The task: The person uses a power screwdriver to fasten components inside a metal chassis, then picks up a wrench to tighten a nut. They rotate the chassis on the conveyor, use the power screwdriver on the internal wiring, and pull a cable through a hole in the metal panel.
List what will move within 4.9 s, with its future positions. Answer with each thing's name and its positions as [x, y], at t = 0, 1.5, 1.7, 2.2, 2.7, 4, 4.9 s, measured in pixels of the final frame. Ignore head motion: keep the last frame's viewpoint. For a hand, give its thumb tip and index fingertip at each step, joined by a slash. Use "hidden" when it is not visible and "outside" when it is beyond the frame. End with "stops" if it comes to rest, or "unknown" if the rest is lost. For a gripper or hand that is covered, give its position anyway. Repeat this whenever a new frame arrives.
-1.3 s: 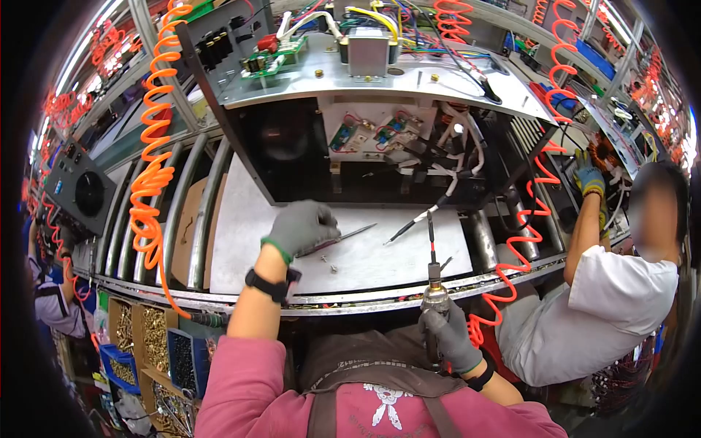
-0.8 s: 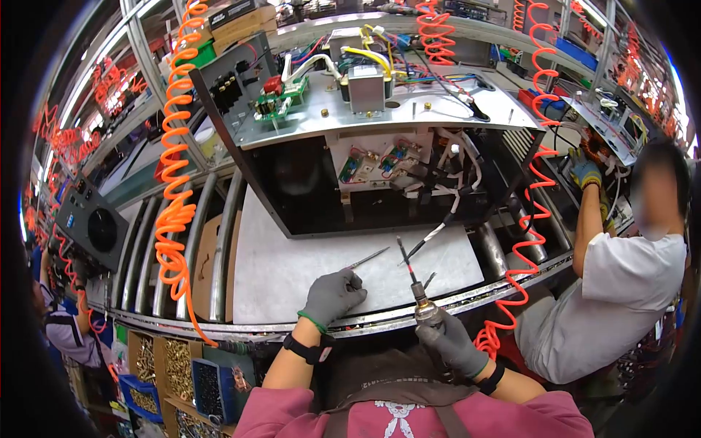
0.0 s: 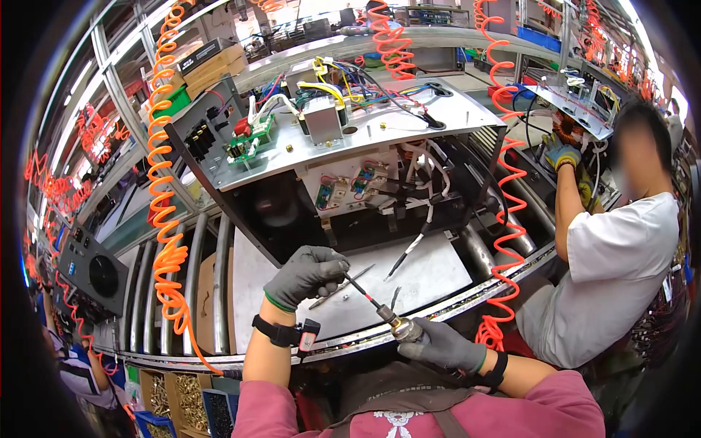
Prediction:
silver pneumatic screwdriver: [406, 331] [404, 309] [400, 305] [385, 300] [380, 303] [379, 290] [372, 285]
small silver screw: [346, 274] [356, 231] [354, 230] [338, 217] [335, 214] hidden hidden
left hand: [345, 266]/[345, 270] [318, 219]/[326, 226] [320, 218]/[332, 227] [330, 210]/[334, 220] [315, 211]/[328, 214] [349, 207]/[350, 203] [331, 198]/[339, 195]
right hand: [400, 349]/[400, 334] [395, 322]/[394, 320] [392, 318]/[392, 316] [375, 293]/[377, 307] [370, 278]/[365, 301] [371, 267]/[365, 290] [364, 257]/[352, 276]

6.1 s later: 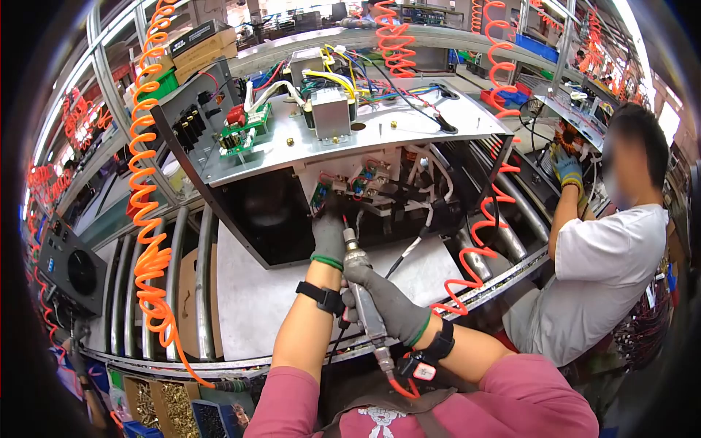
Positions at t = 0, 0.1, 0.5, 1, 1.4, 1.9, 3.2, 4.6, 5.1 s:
silver pneumatic screwdriver: [365, 298] [362, 298] [419, 329] [416, 332] [420, 331] [415, 333] [417, 312] [396, 306] [392, 305]
small silver screw: [339, 303] [339, 303] [339, 303] [349, 292] [358, 282] [372, 268] [377, 223] hidden hidden
left hand: [349, 211]/[332, 197] [352, 214]/[334, 197] [339, 275]/[333, 271] [363, 296]/[354, 290] [377, 255]/[380, 250] [368, 254]/[368, 251] [324, 228]/[335, 226] [333, 219]/[336, 213] [342, 226]/[343, 220]
right hand: [353, 264]/[344, 287] [351, 261]/[342, 290] [403, 323]/[404, 330] [409, 344]/[405, 340] [413, 345]/[408, 337] [411, 346]/[406, 342] [410, 313]/[408, 318] [383, 273]/[374, 301] [379, 274]/[370, 302]

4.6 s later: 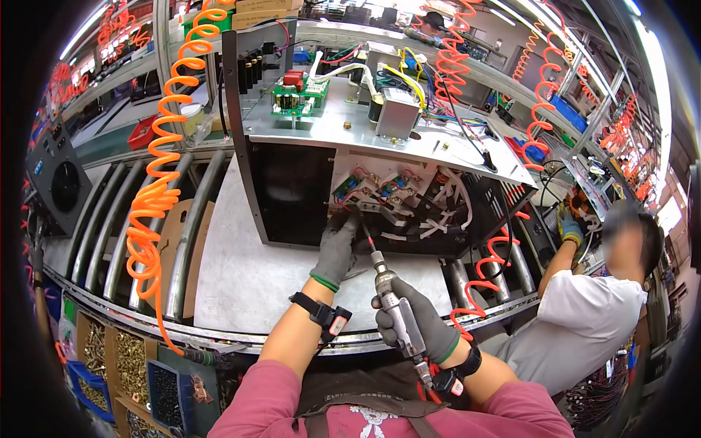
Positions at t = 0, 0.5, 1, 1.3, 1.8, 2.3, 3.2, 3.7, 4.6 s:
silver pneumatic screwdriver: [400, 315] [395, 313] [390, 313] [393, 307] [382, 305] [387, 304] [370, 299] [363, 304] [390, 362]
left hand: [355, 214]/[357, 209] [361, 223]/[362, 218] [366, 215]/[367, 208] [368, 215]/[366, 208] [355, 196]/[364, 200] [351, 202]/[362, 204] [356, 204]/[375, 209] [353, 197]/[377, 206] [367, 215]/[377, 209]
right hand: [394, 280]/[379, 305] [391, 280]/[374, 305] [387, 279]/[370, 304] [390, 273]/[371, 300] [379, 268]/[363, 294] [381, 270]/[369, 292] [366, 271]/[349, 283] [359, 271]/[345, 286] [379, 376]/[382, 356]

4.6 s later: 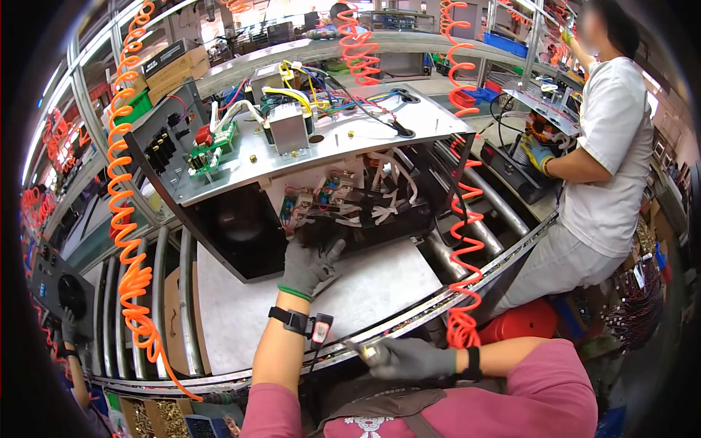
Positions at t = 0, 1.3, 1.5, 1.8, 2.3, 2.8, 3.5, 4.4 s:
silver pneumatic screwdriver: [383, 356] [417, 367] stops
left hand: [312, 227]/[322, 217] [358, 225]/[365, 222] [360, 222]/[365, 219] [358, 223]/[360, 219] [337, 227]/[342, 220] [337, 219]/[341, 213] [317, 315]/[307, 300] [295, 392]/[284, 404]
right hand: [375, 373]/[377, 352] [395, 195]/[397, 189] [396, 194]/[392, 196] [394, 194]/[392, 196] [386, 212]/[382, 206] [385, 208]/[382, 199] [446, 257]/[441, 253] [453, 224]/[452, 225]

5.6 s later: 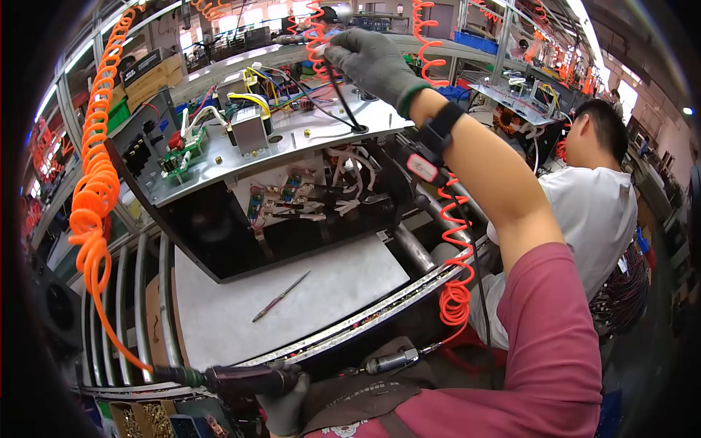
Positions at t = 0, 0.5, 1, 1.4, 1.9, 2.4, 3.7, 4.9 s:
black pneumatic ratchet wrench: [250, 380] [326, 338] [364, 355] [373, 302] [368, 280] [378, 254] [370, 237] [382, 248]
black cable with white connector: [341, 94] [324, 109] stops
left hand: [305, 378]/[280, 364] [363, 335]/[362, 319] [382, 337]/[391, 316] [368, 269]/[383, 269] [375, 265]/[371, 265] [370, 231]/[378, 237] [372, 216]/[373, 224] [381, 227]/[382, 230]
right hand: [324, 53]/[332, 53] [348, 354]/[317, 319] [374, 346]/[348, 337] [394, 318]/[393, 313] [404, 267]/[402, 271] [395, 205]/[410, 178] [384, 202]/[412, 182] [385, 198]/[407, 186]

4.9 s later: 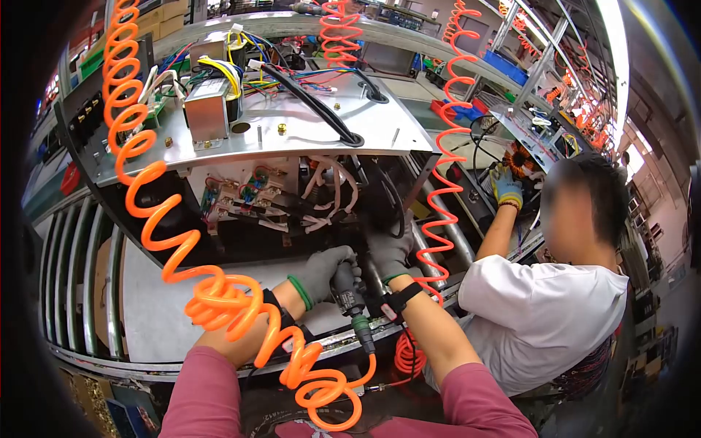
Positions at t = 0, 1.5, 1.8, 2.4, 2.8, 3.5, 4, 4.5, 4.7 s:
black pneumatic ratchet wrench: [346, 285] [340, 287] [330, 286] [249, 417] [204, 399] [161, 396] [155, 431] [155, 431] hidden
metal tweezers: [218, 318] [218, 318] [218, 318] [218, 318] [218, 318] [202, 326] [215, 342] hidden hidden
left hand: [351, 255]/[351, 258] [348, 254]/[347, 257] [334, 258]/[335, 268] [246, 381]/[279, 404] [192, 410]/[162, 383] [168, 385]/[156, 380] unknown
right hand: [364, 218]/[393, 209] [362, 215]/[387, 204] [384, 240]/[413, 221] [303, 396]/[272, 378] [259, 396]/[238, 374] [228, 317]/[219, 312] [236, 332]/[233, 327] [386, 234]/[380, 218] [414, 170]/[403, 162]

